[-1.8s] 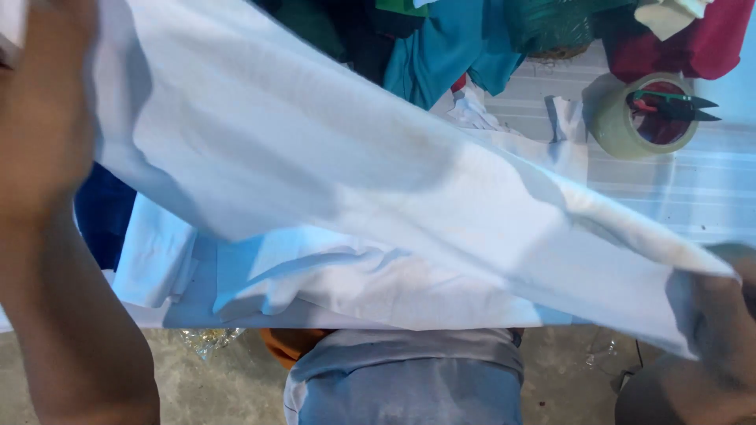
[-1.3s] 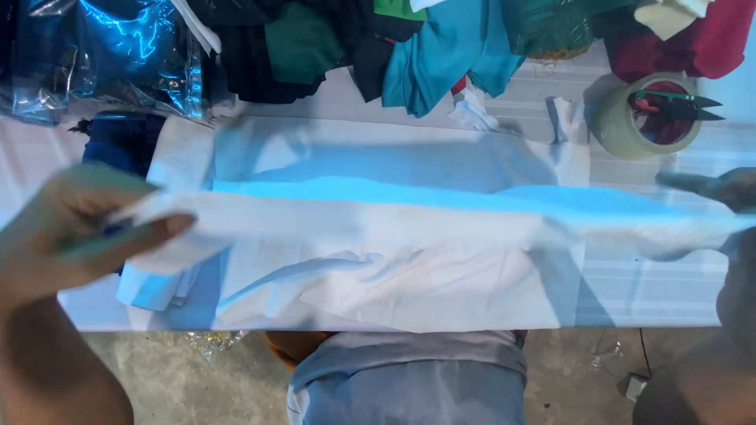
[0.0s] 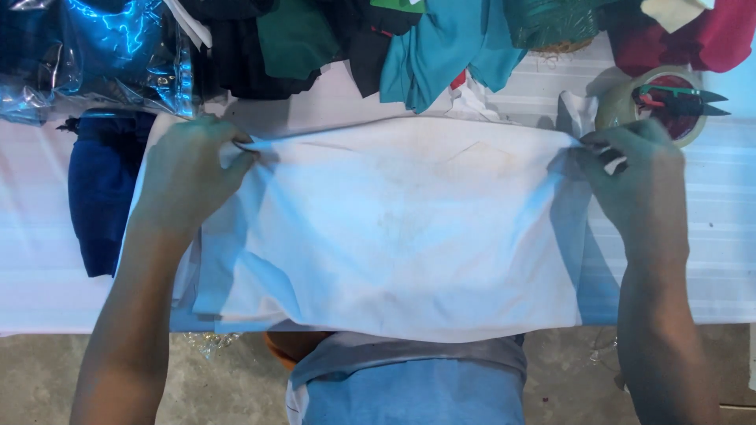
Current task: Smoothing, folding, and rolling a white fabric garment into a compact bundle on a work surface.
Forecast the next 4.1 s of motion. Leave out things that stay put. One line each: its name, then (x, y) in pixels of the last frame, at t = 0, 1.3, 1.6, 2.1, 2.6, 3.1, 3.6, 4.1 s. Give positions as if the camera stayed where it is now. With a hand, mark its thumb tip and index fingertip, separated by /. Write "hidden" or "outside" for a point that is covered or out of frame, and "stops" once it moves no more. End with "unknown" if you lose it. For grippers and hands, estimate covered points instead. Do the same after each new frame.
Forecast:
white fabric garment panel: (402, 230) (399, 188) stops
left hand: (252, 154)/(246, 142) (276, 272)/(276, 255) (255, 286)/(257, 274) (255, 285)/(255, 267) (263, 297)/(253, 288) (243, 298)/(235, 289) (241, 299)/(235, 287) (208, 270)/(206, 283)
right hand: (580, 154)/(582, 137) (485, 293)/(483, 284) (506, 305)/(503, 302) (491, 298)/(492, 289) (522, 261)/(510, 249) (483, 325)/(472, 290) (496, 308)/(493, 304) (504, 280)/(507, 256)

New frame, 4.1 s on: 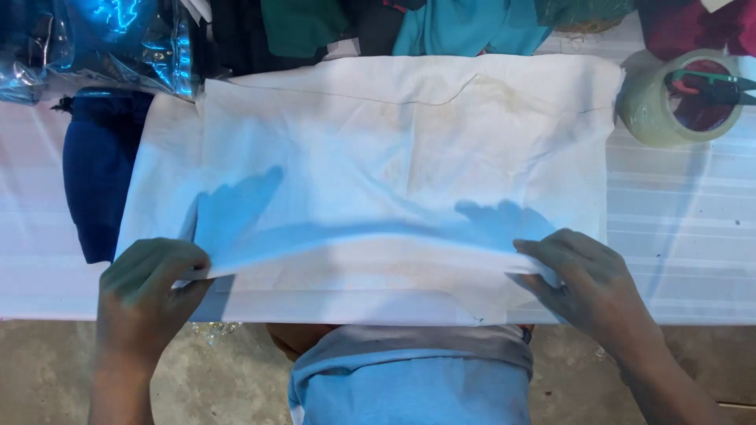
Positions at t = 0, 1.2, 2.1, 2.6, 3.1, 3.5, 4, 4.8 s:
white fabric garment panel: (404, 177) (403, 170) (401, 212) (383, 236) (383, 236) (385, 235) (390, 192) (420, 55)
left hand: (203, 254)/(201, 267) (221, 238)/(228, 227) (212, 271)/(215, 269) (219, 283)/(166, 303) (219, 214)/(218, 193) (268, 167)/(258, 149) (204, 193)/(194, 163) (186, 130)/(162, 60)
right hand: (514, 271)/(518, 245) (610, 217)/(597, 206) (579, 279)/(559, 272) (560, 244)/(560, 247) (545, 221)/(552, 195) (558, 205)/(556, 195) (621, 180)/(612, 169) (722, 93)/(718, 37)

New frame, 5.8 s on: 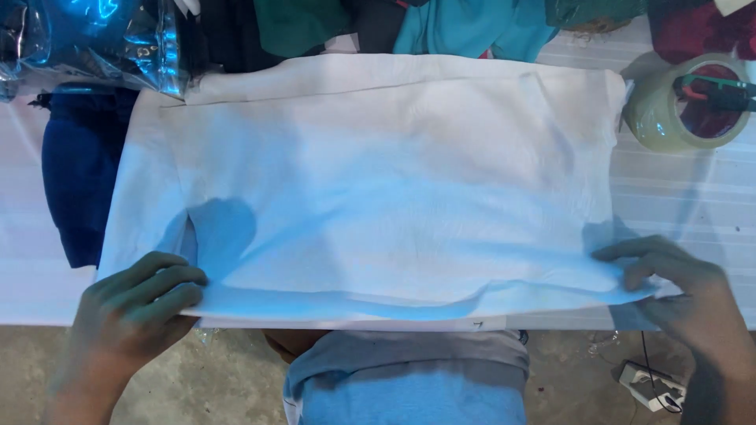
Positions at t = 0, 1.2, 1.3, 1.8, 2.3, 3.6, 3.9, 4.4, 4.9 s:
left hand: (200, 301)/(191, 303) (202, 113)/(196, 115) (203, 115)/(202, 116) (202, 127)/(185, 123) (183, 99)/(184, 94) (198, 95)/(190, 93) (215, 111)/(203, 102) (210, 108)/(200, 101) (189, 93)/(188, 104)
right hand: (633, 295)/(626, 286) (604, 113)/(616, 99) (610, 109)/(625, 94) (619, 100)/(622, 88) (631, 81)/(635, 84) (606, 85)/(611, 72) (603, 98)/(609, 67) (606, 82)/(612, 76) (610, 90)/(613, 83)

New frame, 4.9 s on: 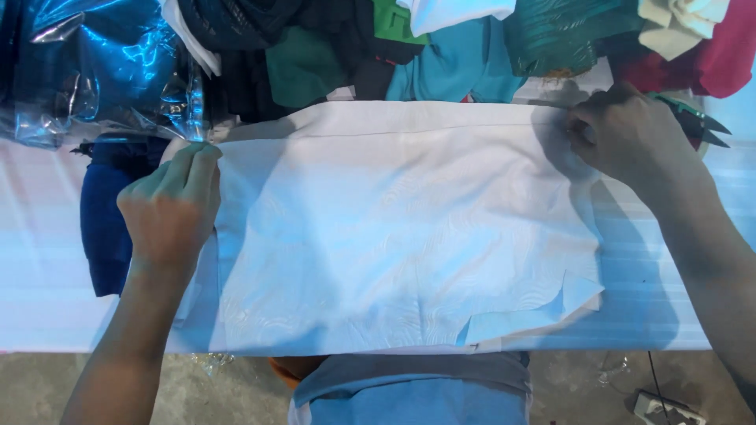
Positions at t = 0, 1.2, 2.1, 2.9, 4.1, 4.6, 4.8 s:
white fabric garment panel: (406, 238) (410, 232) (406, 232) (419, 231) (412, 220) (411, 197) (400, 164)
left hand: (215, 147)/(213, 157) (201, 199)/(166, 171) (262, 152)/(283, 131) (258, 145)/(244, 144) (227, 156)/(220, 148) (153, 169)/(151, 177) (128, 154)/(126, 155)
right hand: (580, 132)/(582, 125) (542, 131)/(558, 127) (522, 137)/(518, 123) (555, 118)/(563, 115) (608, 109)/(589, 94) (675, 63)/(668, 47) (663, 75)/(653, 74)

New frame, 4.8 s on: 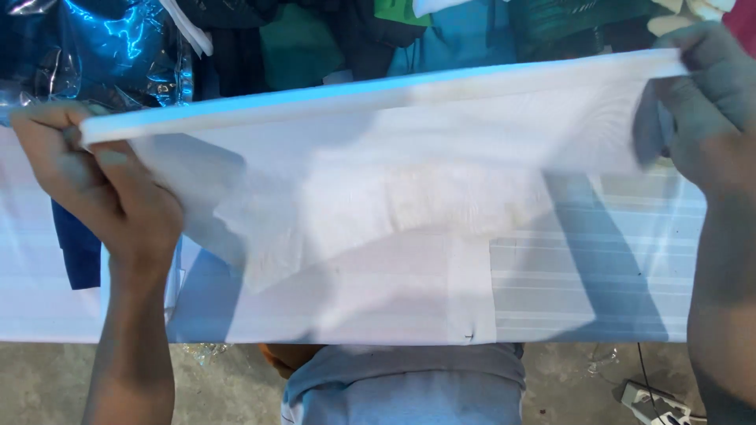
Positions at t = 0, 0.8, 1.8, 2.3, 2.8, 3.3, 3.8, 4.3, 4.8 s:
white fabric garment panel: (396, 153) (397, 258) (398, 204) (395, 209) (388, 208) (388, 212) (385, 213) (394, 210) (405, 210)
left hand: (105, 137)/(104, 139) (105, 147)/(129, 149) (196, 109)/(186, 97) (201, 111)/(185, 102) (175, 102)/(127, 118) (198, 110)/(121, 139) (275, 303)/(261, 276) (215, 328)/(216, 308) (219, 330)/(216, 315)
right hand: (667, 67)/(657, 66) (648, 123)/(629, 133) (590, 121)/(607, 100) (561, 173)/(567, 146) (564, 302)/(564, 272) (570, 312)/(569, 302) (581, 322)/(584, 308) (591, 328)/(588, 307) (604, 322)/(597, 311)

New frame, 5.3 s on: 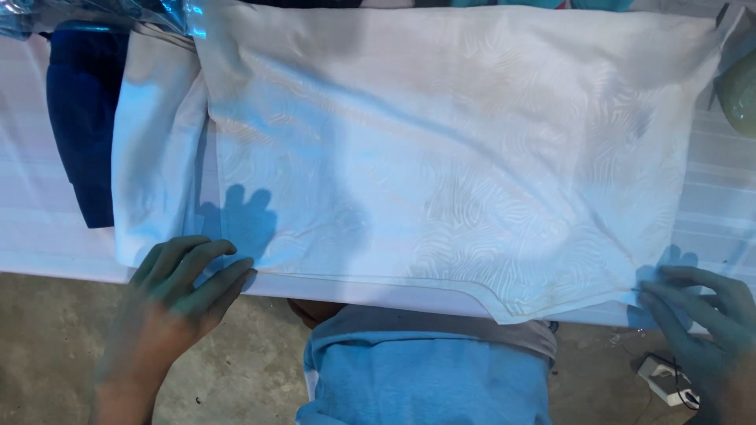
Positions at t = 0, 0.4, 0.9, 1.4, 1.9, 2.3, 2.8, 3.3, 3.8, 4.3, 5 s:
white fabric garment panel: (446, 153) (449, 154) (445, 156) (442, 156) (437, 152) (437, 153) (436, 150) (434, 158) (430, 163) (424, 164) (429, 171)
left hand: (249, 279)/(245, 263) (244, 279)/(245, 256) (217, 276)/(222, 252) (203, 280)/(209, 261) (218, 277)/(223, 254) (215, 272)/(220, 255) (218, 273)/(222, 254) (217, 279)/(211, 268) (228, 278)/(221, 260) (222, 273)/(220, 260) (222, 266)/(222, 244)
right hand: (648, 293)/(651, 279) (628, 304)/(643, 274) (644, 302)/(632, 283) (664, 316)/(650, 295) (588, 308)/(587, 295) (588, 313)/(585, 297) (560, 322)/(563, 286) (557, 322)/(551, 310) (579, 323)/(578, 299) (629, 294)/(639, 289) (663, 300)/(681, 279)

